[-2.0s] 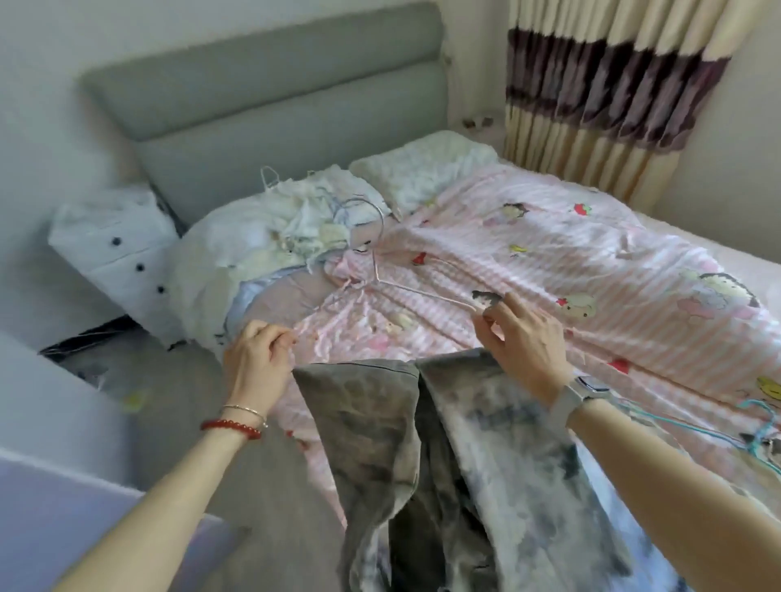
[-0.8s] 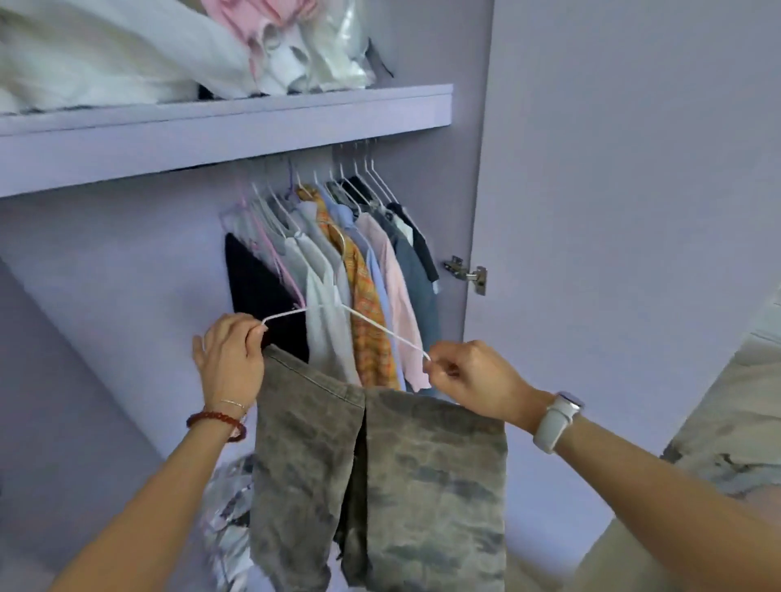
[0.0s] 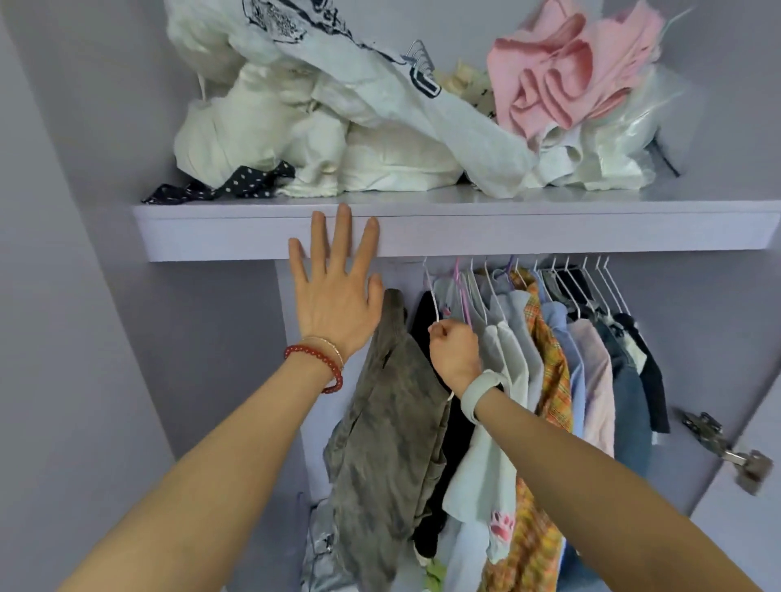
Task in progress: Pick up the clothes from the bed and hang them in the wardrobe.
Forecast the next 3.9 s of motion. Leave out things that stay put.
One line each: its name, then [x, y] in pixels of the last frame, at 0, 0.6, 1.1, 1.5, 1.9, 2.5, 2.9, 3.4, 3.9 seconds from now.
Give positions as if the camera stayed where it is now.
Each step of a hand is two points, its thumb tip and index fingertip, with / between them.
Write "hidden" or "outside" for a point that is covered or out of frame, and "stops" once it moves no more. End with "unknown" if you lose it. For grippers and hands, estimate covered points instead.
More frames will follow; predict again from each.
camouflage trousers on white hanger: [384, 446] [427, 428] [431, 457] stops
left hand: [370, 273]/[367, 220] [383, 268]/[368, 218] [423, 368]/[412, 317] outside unknown
right hand: [443, 331]/[430, 333] [448, 347]/[451, 336] [495, 413]/[493, 381] outside unknown

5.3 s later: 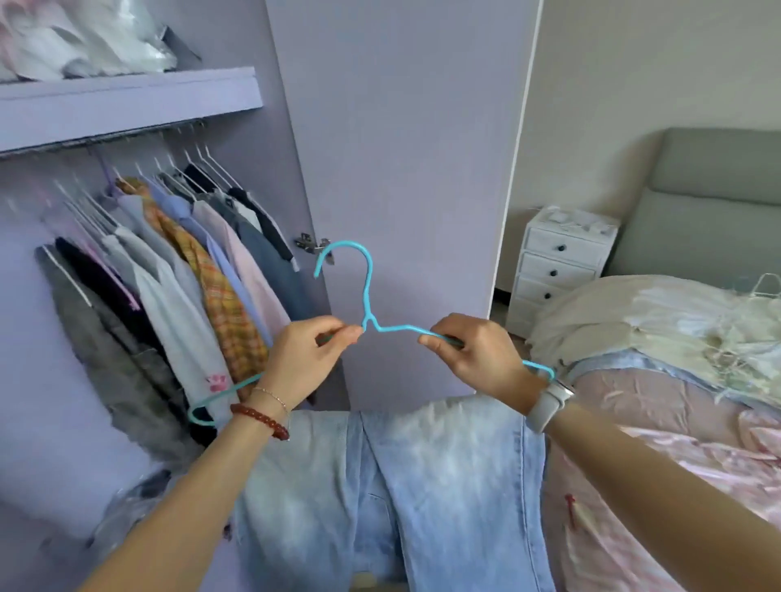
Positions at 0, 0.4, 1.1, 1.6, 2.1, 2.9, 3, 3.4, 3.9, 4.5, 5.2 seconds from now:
blue jeans on turquoise hanger: [384, 494] [226, 485] [94, 442] [53, 372] [69, 372] hidden hidden hidden hidden hidden hidden
left hand: [362, 324]/[355, 335] [118, 343]/[126, 353] outside outside outside [496, 471]/[495, 440] [597, 555]/[599, 514] outside outside outside outside
right hand: [421, 331]/[429, 339] [277, 361]/[292, 367] [24, 302]/[29, 321] [5, 262]/[14, 281] [18, 288]/[22, 258] [587, 554]/[599, 525] outside outside unknown

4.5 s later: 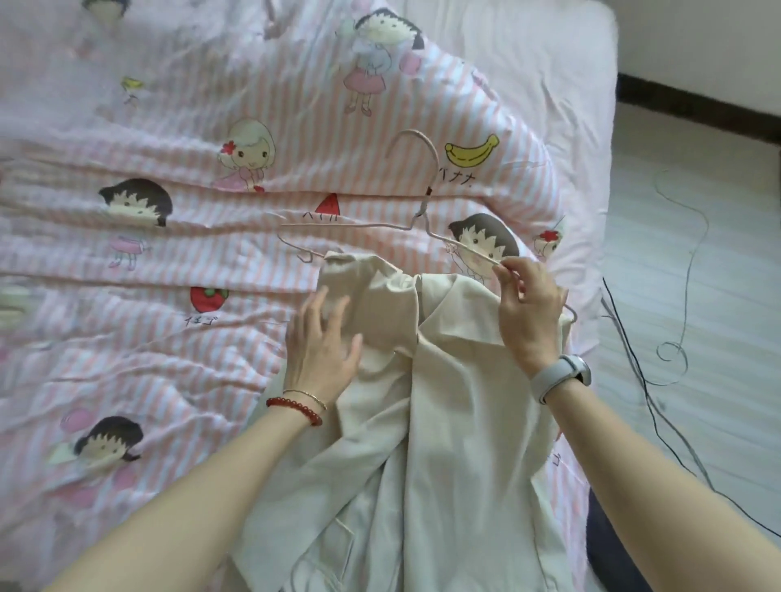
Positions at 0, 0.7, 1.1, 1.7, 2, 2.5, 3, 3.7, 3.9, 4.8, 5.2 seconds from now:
beige trousers on pale hanger: [415, 427] outside hidden hidden hidden hidden hidden hidden hidden hidden hidden

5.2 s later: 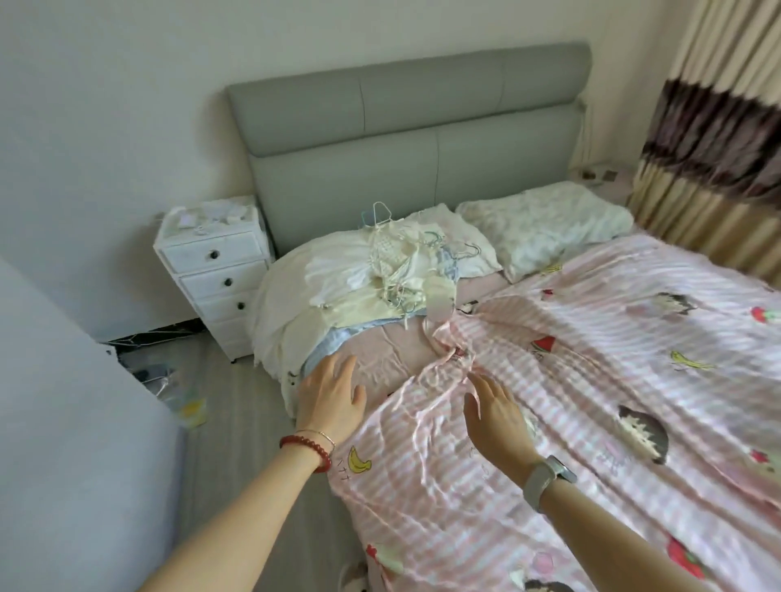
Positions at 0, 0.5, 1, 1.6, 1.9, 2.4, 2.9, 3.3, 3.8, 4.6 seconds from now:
white crochet dress on white hanger: [348, 266] [348, 266] [349, 267] [359, 233] [343, 230] [292, 292] [284, 485] outside hidden hidden
left hand: [361, 377]/[353, 349] [354, 292]/[349, 279] [352, 302]/[348, 291] [360, 160]/[351, 136] [340, 137]/[337, 146] [201, 143]/[207, 168] [73, 343]/[117, 367] outside unknown
right hand: [467, 393]/[469, 371] [419, 291]/[415, 292] [411, 272]/[404, 280] [451, 190]/[452, 203] [440, 171]/[452, 190] [377, 186]/[385, 186] [364, 246]/[365, 250] [140, 505]/[159, 488] unknown

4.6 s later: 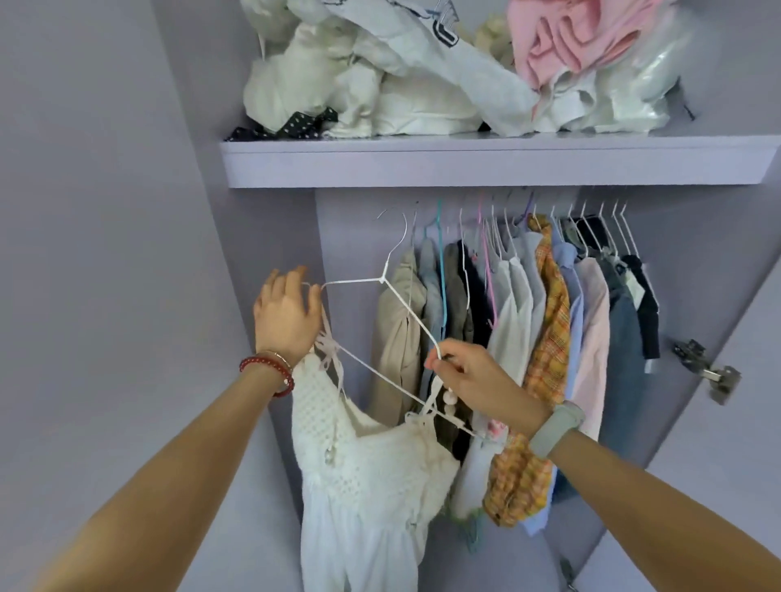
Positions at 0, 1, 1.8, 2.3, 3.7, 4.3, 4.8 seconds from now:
white crochet dress on white hanger: [366, 482] [378, 412] [371, 410] [368, 442] stops
left hand: [311, 285]/[300, 268] [312, 210]/[297, 165] [314, 211]/[297, 165] [339, 238]/[321, 194] unknown
right hand: [436, 359]/[428, 369] [393, 285]/[393, 282] [392, 265]/[400, 256] [409, 270]/[419, 249] unknown

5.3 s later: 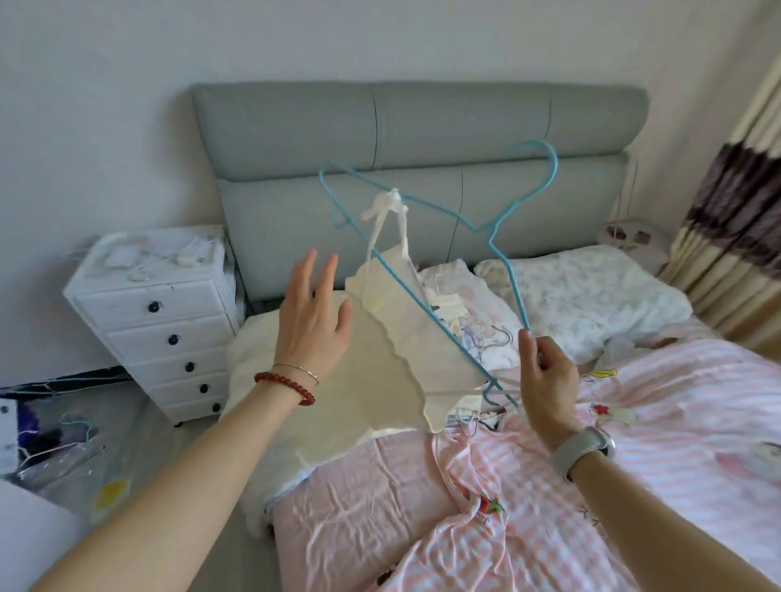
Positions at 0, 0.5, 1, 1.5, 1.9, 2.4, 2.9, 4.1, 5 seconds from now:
cream dress on turquoise hanger: [360, 366] outside outside hidden hidden hidden hidden hidden hidden
left hand: [341, 300]/[330, 261] outside unknown
right hand: [523, 330]/[527, 367] outside outside unknown

